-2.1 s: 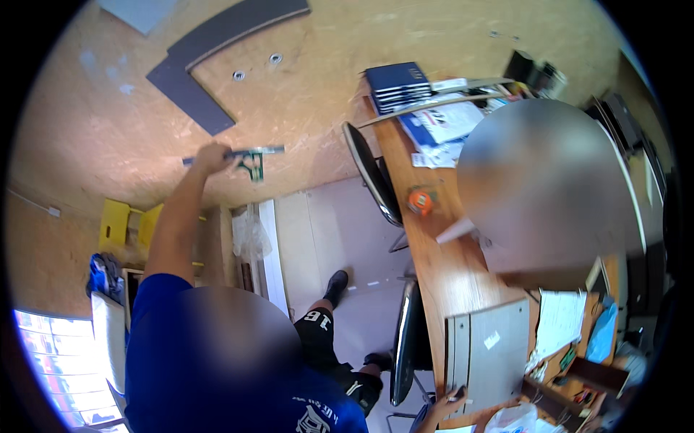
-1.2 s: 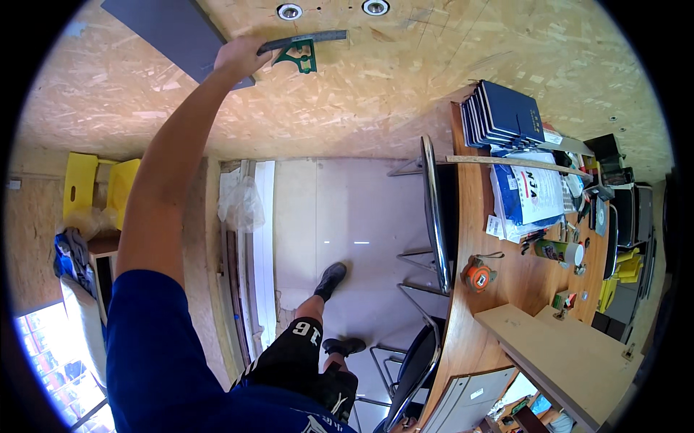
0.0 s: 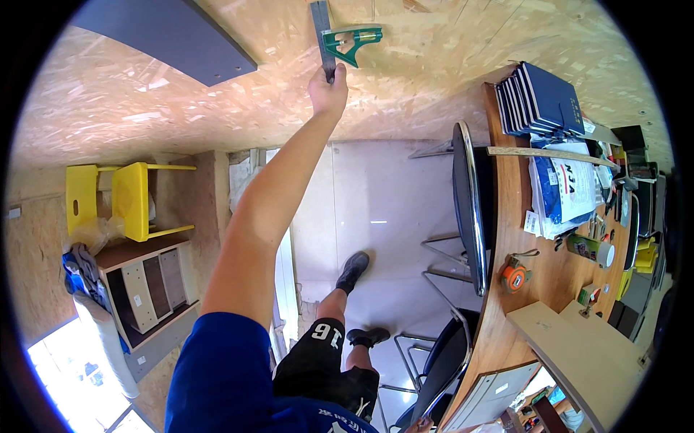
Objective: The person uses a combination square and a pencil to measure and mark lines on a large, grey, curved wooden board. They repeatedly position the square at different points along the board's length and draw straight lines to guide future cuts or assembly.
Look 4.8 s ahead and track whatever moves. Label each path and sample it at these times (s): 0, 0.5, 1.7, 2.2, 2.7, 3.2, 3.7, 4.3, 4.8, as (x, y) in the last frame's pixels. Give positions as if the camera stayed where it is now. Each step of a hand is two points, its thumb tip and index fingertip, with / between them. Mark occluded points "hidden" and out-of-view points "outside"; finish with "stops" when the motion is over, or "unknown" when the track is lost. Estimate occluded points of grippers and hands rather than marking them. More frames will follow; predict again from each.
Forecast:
green combination square with steel ruler: (336, 43) (340, 44) (332, 37) (330, 37) (330, 34) (329, 33) (321, 33) (322, 34) (316, 35)
left hand: (339, 65)/(340, 76) (345, 65)/(343, 74) (345, 54)/(345, 62) (344, 52)/(343, 56) (344, 51)/(343, 55) (340, 50)/(340, 53) (337, 47)/(337, 53) stops
right hand: (420, 423)/(429, 418) (419, 422)/(428, 417) (399, 412)/(404, 409) (397, 402)/(400, 402) (383, 400)/(388, 399) (384, 401)/(389, 399) (373, 394)/(376, 395) (378, 392)/(382, 392) (380, 393)/(384, 393)

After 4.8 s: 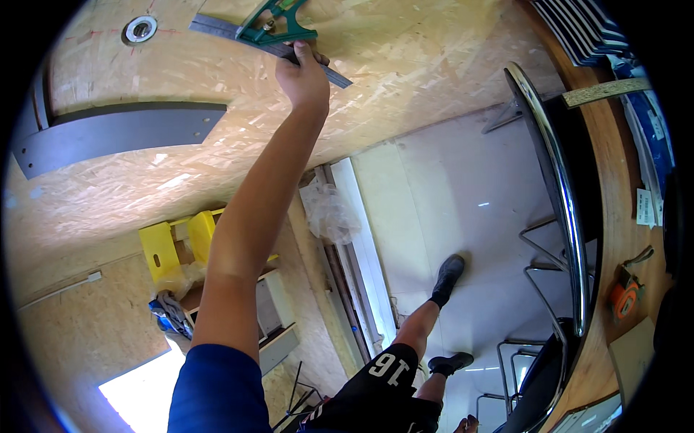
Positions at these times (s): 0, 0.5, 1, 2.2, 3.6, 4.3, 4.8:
green combination square with steel ruler: (272, 34) (275, 137) (385, 354) (545, 413) (545, 425) outside outside
left hand: (300, 38)/(306, 44) (296, 149)/(305, 137) (372, 366)/(365, 361) (536, 418)/(526, 418) (533, 432)/outside outside outside
right hand: (463, 419)/(468, 417) (439, 420)/(448, 416) outside (524, 430)/(544, 432) outside outside outside

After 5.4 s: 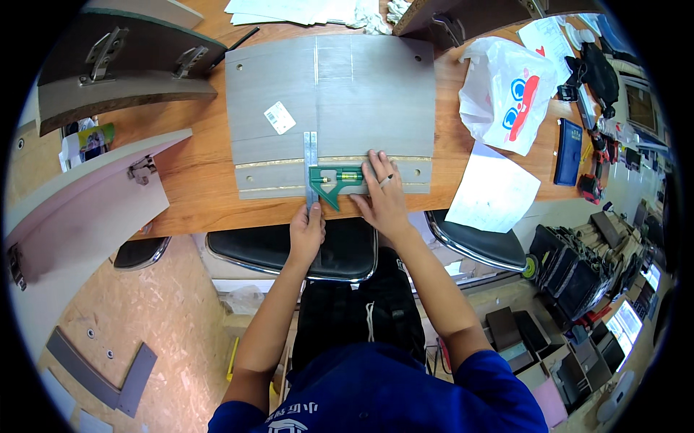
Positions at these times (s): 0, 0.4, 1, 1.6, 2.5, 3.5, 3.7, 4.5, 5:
green combination square with steel ruler: (321, 183) (317, 175) (317, 174) (323, 194) (317, 195) (319, 191) (317, 194) stops
white pencil: (386, 181) (383, 169) (382, 162) (347, 152) (339, 154) (325, 168) (323, 172) (322, 181) (320, 185)
left hand: (316, 202)/(320, 214) (312, 195)/(316, 208) (315, 193)/(320, 205) (320, 215)/(321, 227) (315, 217)/(322, 225) (315, 198)/(321, 196) (314, 201)/(321, 201) (307, 205)/(317, 203) (306, 208)/(310, 206)
right hand: (355, 195)/(364, 164) (349, 186)/(363, 151) (350, 185)/(359, 150) (334, 194)/(335, 186) (327, 203)/(326, 184) (332, 195)/(322, 173) (330, 199)/(322, 177) (332, 201)/(328, 192) (332, 203)/(327, 192)

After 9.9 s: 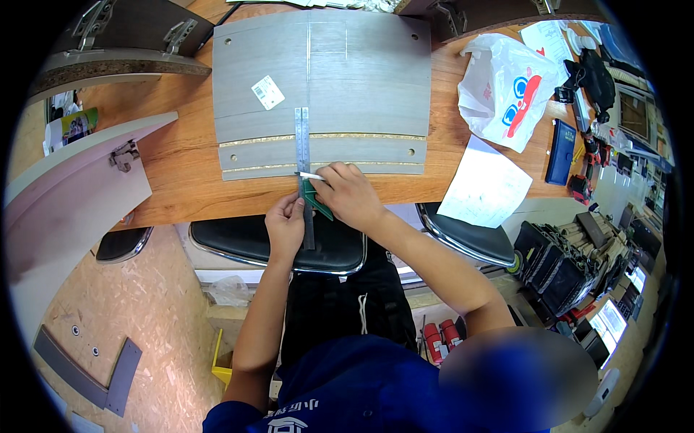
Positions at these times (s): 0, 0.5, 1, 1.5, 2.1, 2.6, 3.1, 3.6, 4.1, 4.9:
white pencil: (312, 176) (312, 176) (313, 172) (322, 163) (322, 164) (320, 169) (320, 171) (320, 172) (322, 173) (303, 162)
right hand: (323, 196)/(316, 182) (322, 197)/(315, 182) (322, 197)/(313, 178) (324, 195)/(316, 169) (325, 193)/(316, 170) (323, 195)/(314, 171) (324, 197)/(315, 173) (323, 197)/(315, 175) (324, 197)/(316, 174) (324, 194)/(305, 164)

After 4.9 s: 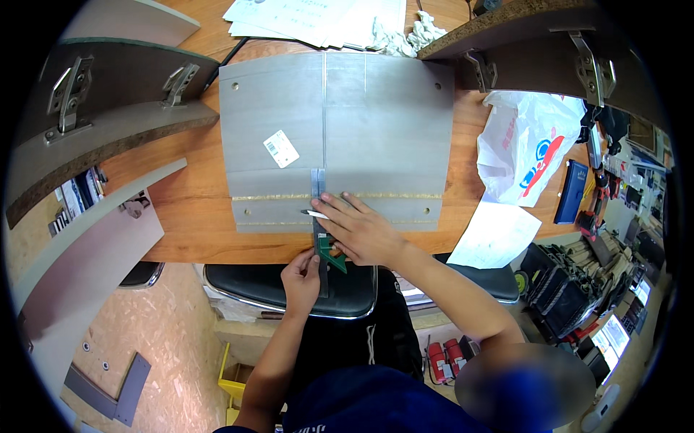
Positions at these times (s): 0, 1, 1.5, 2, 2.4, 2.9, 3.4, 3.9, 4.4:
left hand: (317, 256)/(317, 249) (319, 258)/(319, 251) (317, 256)/(317, 249) (318, 253)/(318, 247) (318, 247)/(319, 240) (319, 244)/(318, 236) (319, 244)/(319, 237) (317, 239)/(320, 239) unknown
right hand: (339, 246)/(320, 218) (342, 241)/(321, 220) (344, 238)/(322, 217) (342, 233)/(320, 210) (340, 228)/(321, 206) (339, 227)/(321, 206) (341, 226)/(321, 205) (342, 226)/(317, 197) (343, 227)/(318, 195)

